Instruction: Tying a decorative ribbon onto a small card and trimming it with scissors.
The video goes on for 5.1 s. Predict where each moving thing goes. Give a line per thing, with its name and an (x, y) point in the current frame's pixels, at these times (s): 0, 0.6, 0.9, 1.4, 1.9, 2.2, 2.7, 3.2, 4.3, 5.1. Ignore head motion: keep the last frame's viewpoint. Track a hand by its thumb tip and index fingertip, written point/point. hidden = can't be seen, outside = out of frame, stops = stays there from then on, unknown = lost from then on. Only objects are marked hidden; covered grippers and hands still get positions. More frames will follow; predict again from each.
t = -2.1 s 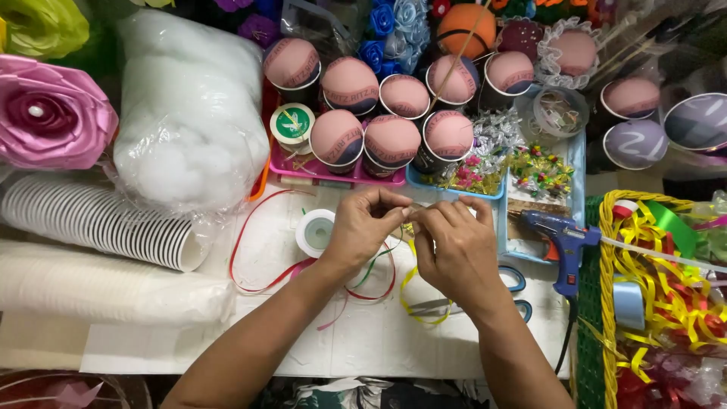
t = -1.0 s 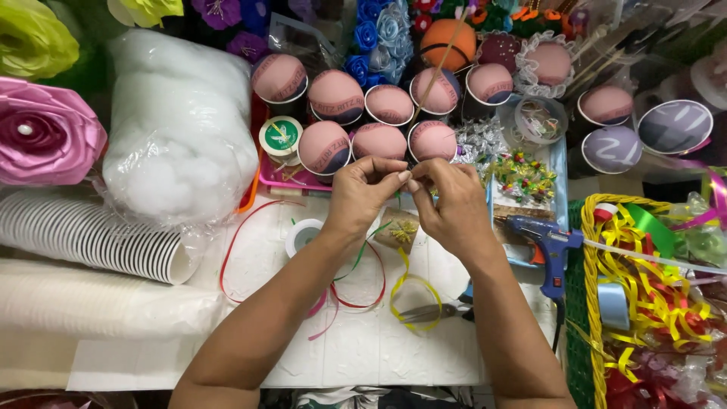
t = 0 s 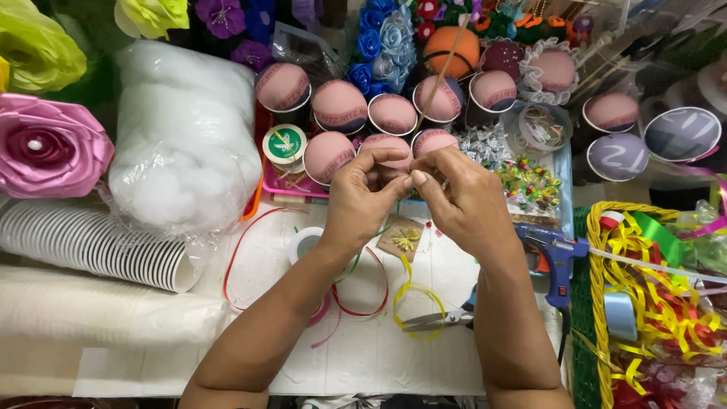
thin green ribbon bow with gold thread: (386, 220) (379, 226) (392, 207) (395, 206) (393, 203) (396, 202) (401, 207) (410, 218) (405, 232) (399, 219)
left hand: (413, 178)/(406, 151) (405, 175)/(396, 147) (407, 180)/(400, 168) (407, 179)/(400, 167) (405, 180)/(401, 164) (407, 179)/(403, 164) (411, 187)/(408, 167) (416, 206)/(418, 192) (417, 209)/(426, 208) (406, 193)/(413, 193)
right hand: (416, 173)/(416, 171) (423, 174)/(420, 175) (431, 172)/(426, 176) (414, 188)/(398, 154) (422, 188)/(403, 164) (415, 192)/(406, 184) (422, 180)/(417, 187) (426, 180)/(421, 188) (427, 181)/(410, 163) (417, 200)/(420, 198)

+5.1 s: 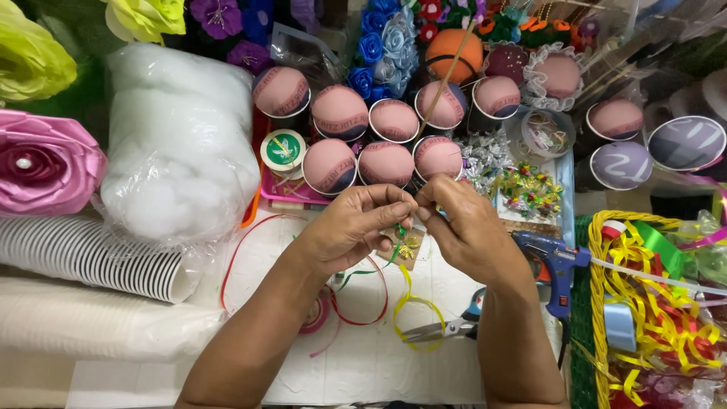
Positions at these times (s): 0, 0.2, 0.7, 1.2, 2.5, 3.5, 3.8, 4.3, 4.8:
thin green ribbon bow with gold thread: (400, 232) (403, 231) (409, 225) (405, 219) (403, 217) (403, 212) (401, 212) (403, 206) (398, 209)
left hand: (407, 206)/(414, 205) (412, 205)/(415, 204) (413, 208)/(412, 202) (408, 200)/(408, 188) (405, 199)/(408, 193) (404, 201)/(407, 189) (406, 198)/(404, 188) (400, 189)/(399, 181) (390, 181)/(388, 174)
right hand: (418, 212)/(421, 211) (427, 208)/(428, 212) (422, 220)/(426, 222) (411, 214)/(415, 214) (414, 200)/(412, 200) (437, 193)/(419, 192) (414, 210)/(408, 204) (408, 210)/(409, 215) (415, 215)/(412, 222)

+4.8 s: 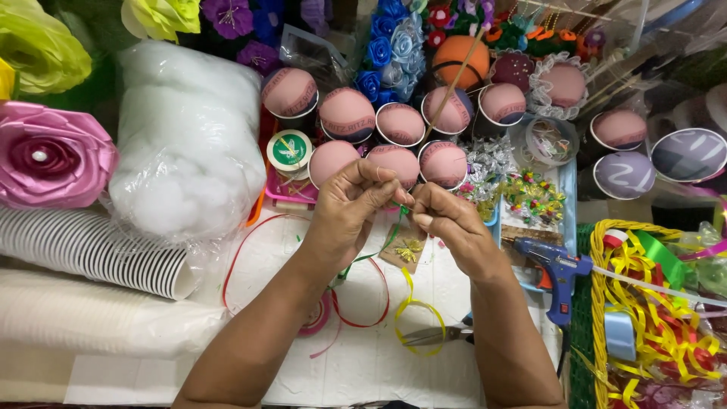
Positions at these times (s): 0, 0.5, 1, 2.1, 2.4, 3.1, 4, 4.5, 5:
thin green ribbon bow with gold thread: (403, 211) (396, 221) (397, 228) (399, 251) (397, 243) (392, 223) (394, 226) (402, 247) (402, 254)
left hand: (397, 183)/(395, 176) (396, 193)/(395, 182) (401, 205)/(392, 194) (400, 232)/(407, 220) (397, 224)/(403, 218) (385, 204)/(390, 199) (388, 198)/(388, 187) (394, 218)/(397, 205) (405, 235)/(410, 213)
right hand: (420, 217)/(418, 225) (423, 228)/(418, 229) (422, 216)/(423, 218) (420, 215)/(413, 213) (420, 215)/(416, 219) (405, 230)/(398, 220) (407, 229)/(409, 229) (414, 223)/(415, 224) (414, 222)/(416, 224)

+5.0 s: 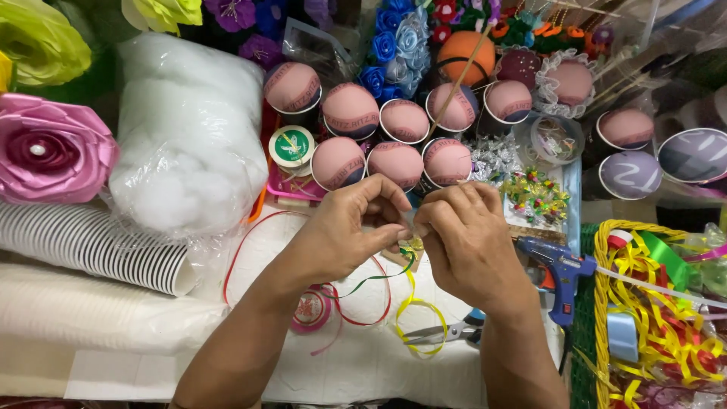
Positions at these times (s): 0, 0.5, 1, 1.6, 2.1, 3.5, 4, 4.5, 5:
thin green ribbon bow with gold thread: (406, 253) (399, 238) (395, 229) (396, 237) (401, 231) (419, 205) (422, 202) (419, 202) (415, 203)
left hand: (409, 234)/(414, 213) (398, 218)/(400, 183) (390, 205)/(391, 168) (393, 211)/(394, 164) (407, 218)/(400, 156) (411, 204)/(415, 198) (423, 205)/(420, 196) (413, 201)/(417, 197) (402, 200)/(409, 199)
right hand: (418, 222)/(420, 224) (431, 211)/(427, 201) (407, 207)/(404, 191) (404, 207)/(402, 195) (424, 197)/(416, 195) (430, 200)/(424, 202) stops

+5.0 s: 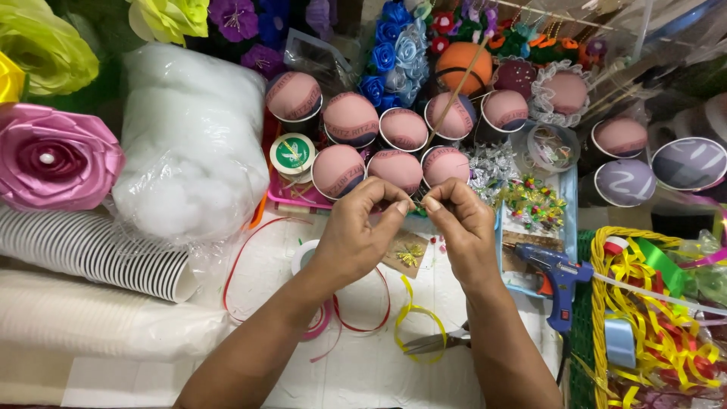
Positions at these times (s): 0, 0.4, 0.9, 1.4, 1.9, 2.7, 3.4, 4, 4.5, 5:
thin green ribbon bow with gold thread: (416, 209) (408, 208) (393, 208) (397, 223) (398, 244) (403, 232) (402, 224) (407, 219) (410, 215) (415, 221)
left hand: (402, 205)/(409, 205) (395, 195)/(405, 200) (385, 182)/(390, 183) (407, 199)/(415, 196) (423, 224)/(428, 220) (418, 207)/(421, 203) (415, 208)/(409, 195) (399, 204)/(404, 198) (406, 198)/(407, 198) (416, 205)/(414, 203)
right hand: (430, 202)/(425, 204) (420, 205)/(411, 209) (422, 214)/(410, 211) (441, 206)/(431, 206) (434, 200)/(419, 186) (433, 210)/(428, 216) (413, 220)/(416, 212) (412, 217)/(416, 221) (431, 204)/(418, 207) (419, 211)/(417, 211)

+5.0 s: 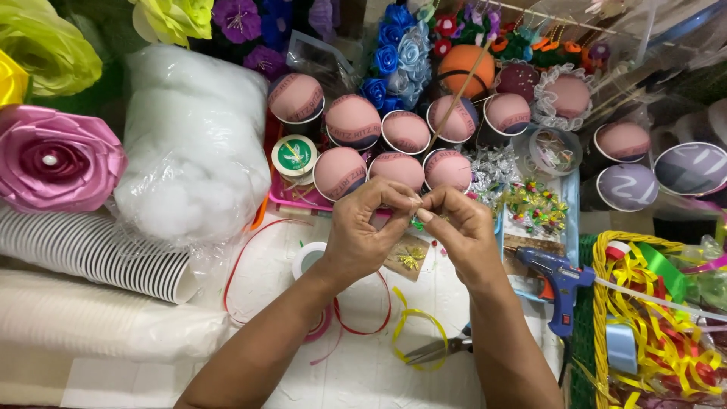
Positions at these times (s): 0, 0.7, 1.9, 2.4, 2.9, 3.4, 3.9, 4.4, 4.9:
thin green ribbon bow with gold thread: (416, 224) (412, 222) (407, 217) (398, 230) (407, 230) (401, 246) (389, 244) (384, 232) (383, 232)
left hand: (417, 207)/(415, 206) (412, 207)/(408, 198) (400, 193)/(396, 188) (406, 212)/(409, 204) (405, 218)/(404, 200) (400, 244)/(425, 241) (380, 250)/(407, 238) (386, 235)/(397, 224) (380, 229)/(385, 214)
right hand: (420, 214)/(418, 213) (433, 210)/(425, 210) (439, 204)/(438, 211) (423, 215)/(419, 220) (438, 213)/(435, 217) (435, 227)/(432, 229) (424, 236)/(423, 240) (418, 237)/(415, 240) (418, 231)/(412, 234)

